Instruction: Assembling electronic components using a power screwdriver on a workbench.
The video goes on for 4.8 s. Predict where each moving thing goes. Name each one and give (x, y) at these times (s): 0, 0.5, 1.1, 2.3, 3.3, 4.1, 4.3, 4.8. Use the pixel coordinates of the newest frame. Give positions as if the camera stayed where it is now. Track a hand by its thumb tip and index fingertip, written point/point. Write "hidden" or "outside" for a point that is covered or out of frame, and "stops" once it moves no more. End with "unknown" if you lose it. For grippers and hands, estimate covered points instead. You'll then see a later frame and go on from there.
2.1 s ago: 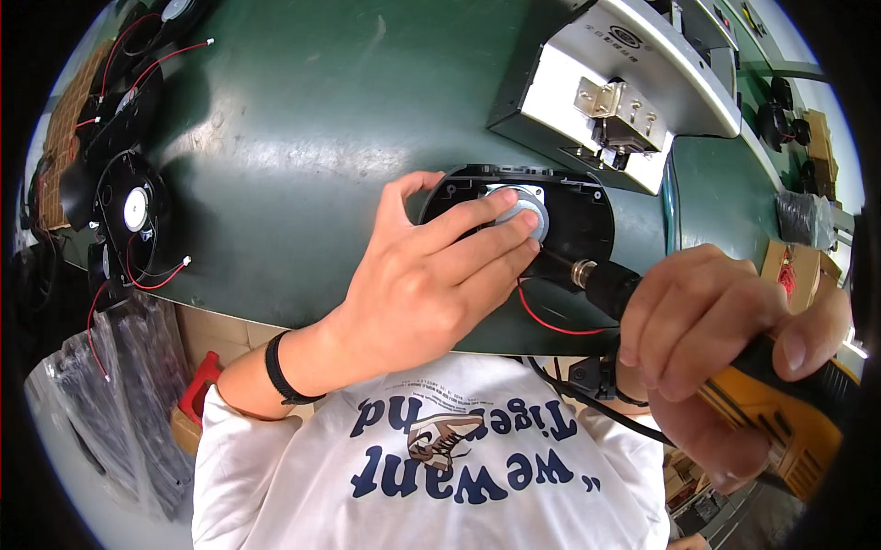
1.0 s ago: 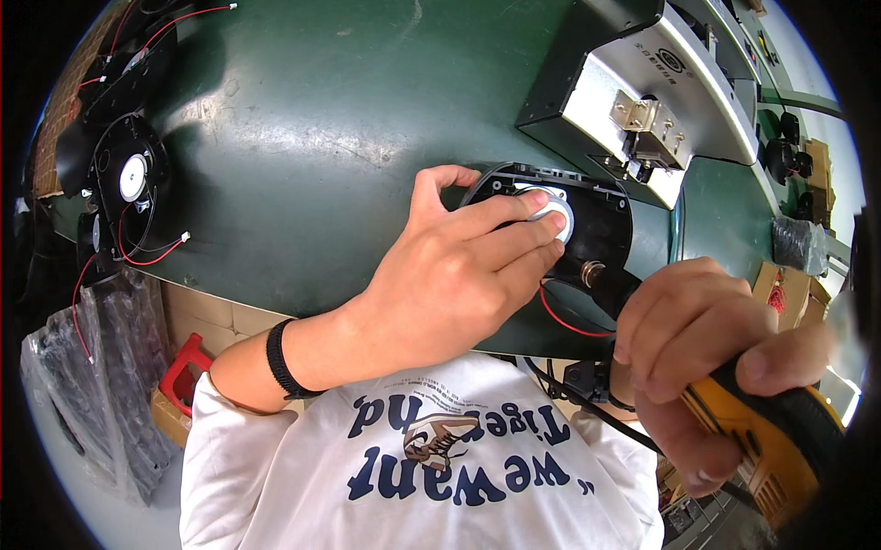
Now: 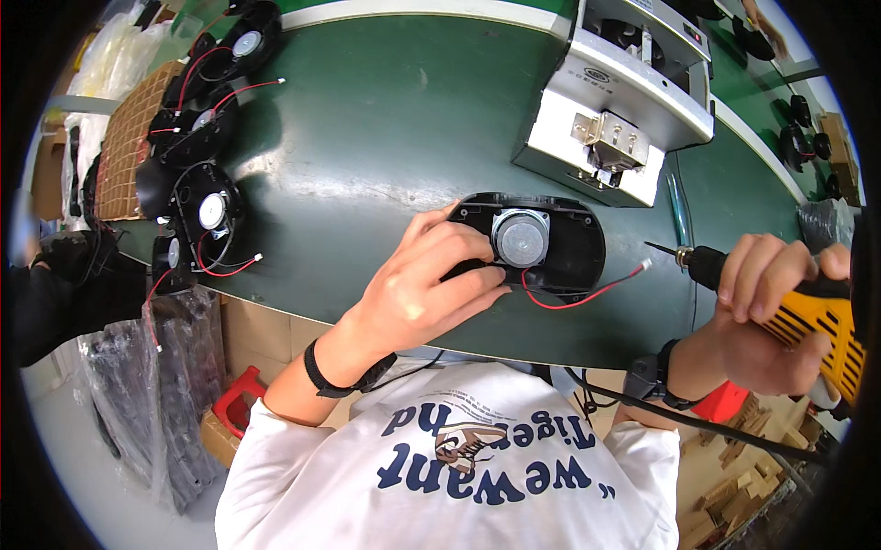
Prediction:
yellow and black power screwdriver: (791, 305) (787, 286) (746, 241) (792, 271) (768, 270) (747, 270) stops
black speaker housing with red wire: (526, 245) (427, 30) outside hidden hidden hidden hidden hidden
black speaker housing with red wire: (248, 44) (248, 44) (248, 44) (543, 275) (540, 278) (540, 269) (540, 268) (536, 262)
left hand: (492, 291)/(493, 275) (421, 55)/(399, 27) (320, 17)/outside (495, 302)/(562, 238) (527, 346)/(545, 276) (525, 335)/(533, 314) (523, 341)/(530, 317) (510, 320)/(524, 302)
right hand: (809, 386)/(837, 242) (743, 275)/(748, 202) (668, 229)/(699, 191) (755, 248)/(760, 180) (774, 265)/(771, 174) (770, 282)/(760, 182) (768, 286)/(759, 181) (764, 298)/(755, 183)

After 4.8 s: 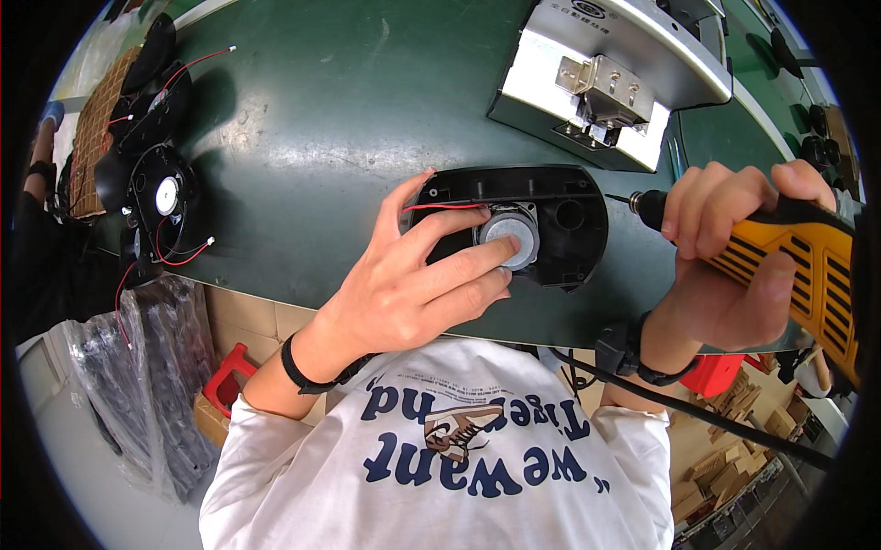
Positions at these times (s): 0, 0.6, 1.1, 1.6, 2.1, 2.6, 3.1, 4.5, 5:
yellow and black power screwdriver: (764, 256) (754, 229) (753, 233) (752, 236) (750, 236) (747, 236) (751, 239) (803, 288) hidden
black speaker housing with red wire: (509, 227) (512, 218) (510, 205) (508, 205) (503, 203) (502, 205) (502, 204) (502, 200) (476, 203)
left hand: (483, 293)/(496, 273) (491, 284)/(502, 268) (483, 281)/(508, 261) (470, 272)/(503, 256) (483, 277)/(522, 242) (470, 275)/(518, 237) (483, 270)/(522, 237) (476, 286)/(493, 211) (440, 320)/(478, 214)
right hand: (788, 294)/(784, 148) (657, 178)/(697, 139) (627, 202)/(670, 172) (623, 204)/(669, 176) (618, 218)/(667, 182) (621, 207)/(670, 178) (620, 215)/(666, 182) (829, 419)/(801, 124) unknown

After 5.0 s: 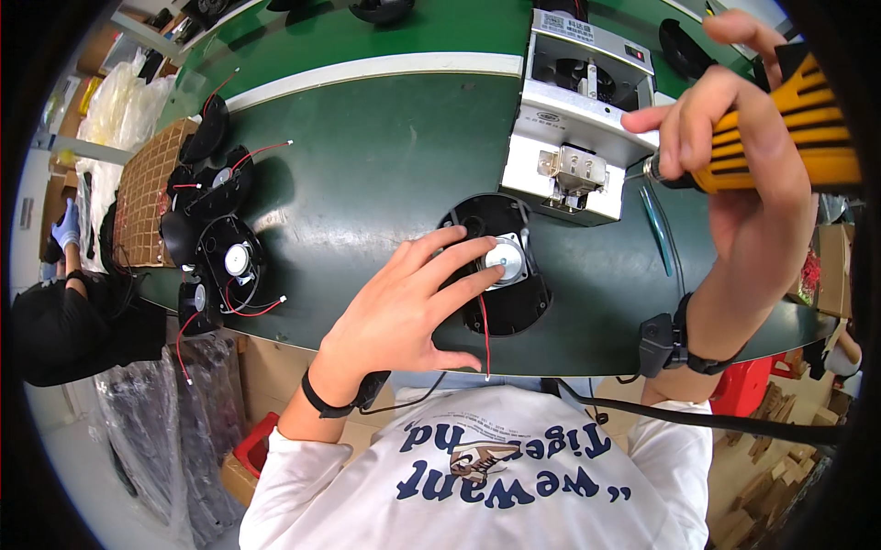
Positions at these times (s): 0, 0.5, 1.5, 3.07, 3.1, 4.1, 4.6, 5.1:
yellow and black power screwdriver: (764, 144) (755, 155) (700, 172) (685, 157) (683, 156) (676, 157) (741, 190) (683, 172)
black speaker housing with red wire: (496, 264) (488, 249) (516, 280) stops
left hand: (475, 357)/(497, 272) (468, 300)/(480, 277) (498, 321)/(497, 316) (503, 322)/(520, 306) (503, 323)/(520, 305) (502, 325)/(519, 302) (511, 322)/(521, 299) (518, 323)/(526, 290)
right hand: (773, 117)/(695, 32) (743, 135)/(704, 39) (662, 190)/(717, 183) (676, 149)/(700, 168) (676, 146)/(699, 165) (707, 96)/(690, 167) (765, 102)/(723, 132) (775, 151)/(702, 44)

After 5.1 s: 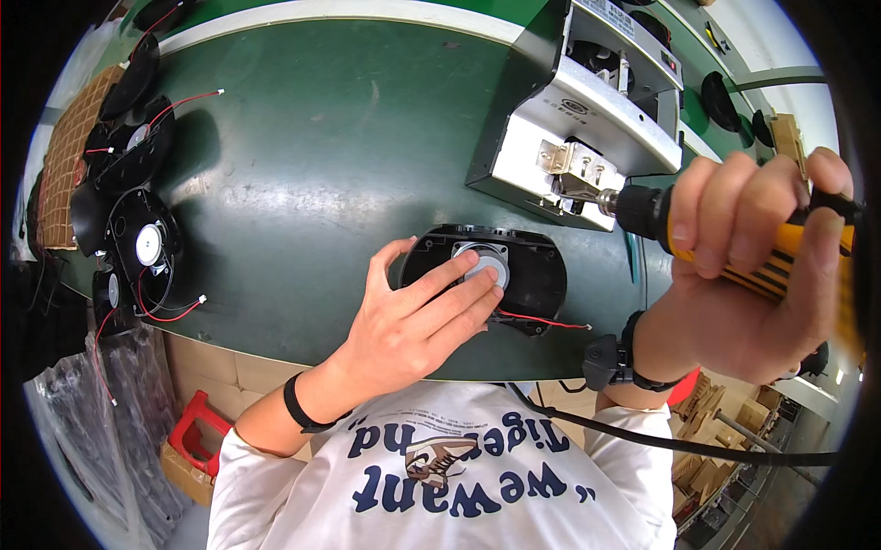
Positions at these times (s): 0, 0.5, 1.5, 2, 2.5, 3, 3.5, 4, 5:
yellow and black power screwdriver: (743, 241) (729, 236) (648, 305) (632, 309) (601, 307) (571, 296) (592, 292) (757, 247) (727, 297)
black speaker housing with red wire: (483, 278) (482, 277) (495, 276) (494, 275) (493, 271) (489, 271) (477, 272) (484, 258) (486, 259)
left hand: (475, 326)/(491, 294) (474, 326)/(486, 295) (477, 319)/(492, 298) (478, 323)/(493, 298) (478, 324)/(491, 299) (482, 323)/(492, 298) (480, 321)/(492, 294) (475, 312)/(486, 275) (462, 302)/(484, 273)
right hand: (829, 261)/(821, 144) (804, 232)/(783, 150) (683, 466)/(749, 299) (644, 448)/(697, 289) (597, 412)/(644, 261) (521, 345)/(586, 215) (533, 303)/(577, 178) (819, 259)/(814, 149) (796, 388)/(834, 286)

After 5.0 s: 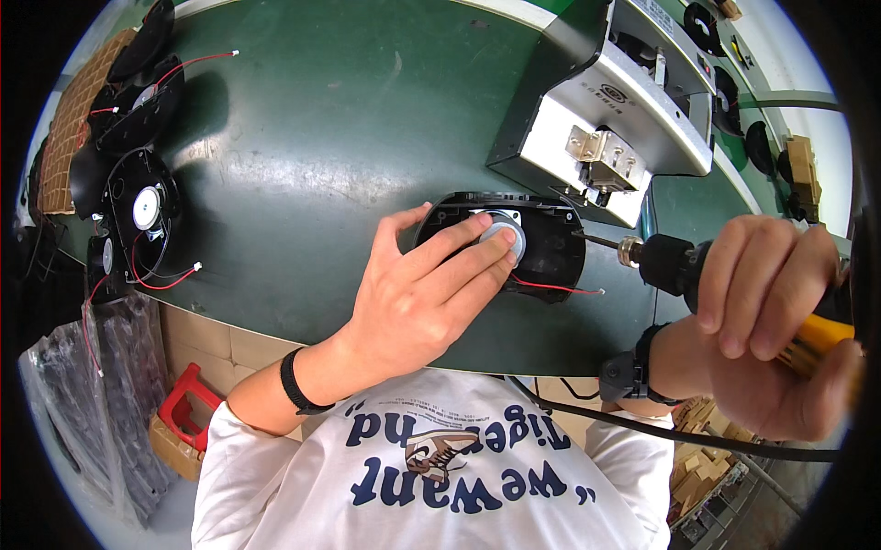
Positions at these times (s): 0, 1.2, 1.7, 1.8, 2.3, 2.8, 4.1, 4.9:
yellow and black power screwdriver: (764, 305) (744, 383) (743, 345) (732, 335) (710, 340) (698, 338) (677, 374) (783, 252)
black speaker housing with red wire: (502, 246) (502, 248) (502, 249) (501, 246) (501, 244) (504, 242) (506, 244) (406, 13)
left hand: (473, 289)/(500, 260) (508, 294)/(505, 267) (486, 299)/(503, 271) (480, 299)/(502, 270) (480, 300)/(506, 262) (482, 299)/(509, 261) (485, 293)/(508, 260) (376, 83)/(374, 3)

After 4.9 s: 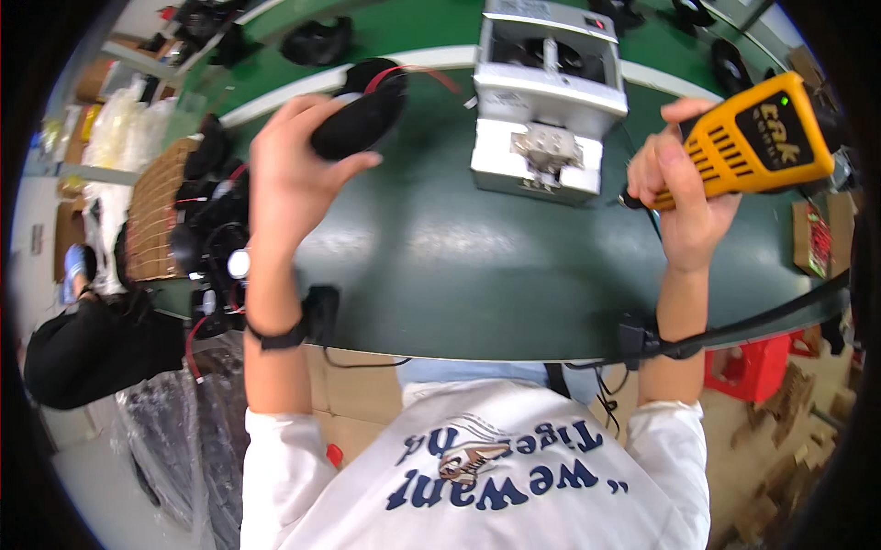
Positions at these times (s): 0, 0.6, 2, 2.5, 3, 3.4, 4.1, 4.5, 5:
yellow and black power screwdriver: (736, 144) (711, 157) (730, 159) (720, 171) (678, 220) (660, 225) (673, 220) (674, 213) (680, 212)
black speaker housing with red wire: (358, 113) (425, 8) (422, 9) hidden hidden hidden hidden hidden hidden
black speaker housing with red wire: (220, 199) (220, 199) (437, 246) (521, 288) (515, 276) (524, 286) (518, 291) (522, 288) (515, 292)
left hand: (370, 159)/(345, 107) (431, 39)/(419, 1) (396, 267)/(433, 193) (503, 323)/(531, 262) (503, 287)/(486, 261) (516, 300)/(490, 265) (503, 305)/(496, 263) (512, 355)/(521, 308) (493, 327)/(533, 296)
right hand: (656, 137)/(667, 107) (640, 152)/(653, 123) (651, 150)/(664, 114) (680, 147)/(675, 106) (673, 233)/(662, 155) (612, 241)/(628, 169) (620, 220)/(629, 154) (645, 236)/(634, 148) (655, 227)/(646, 149)

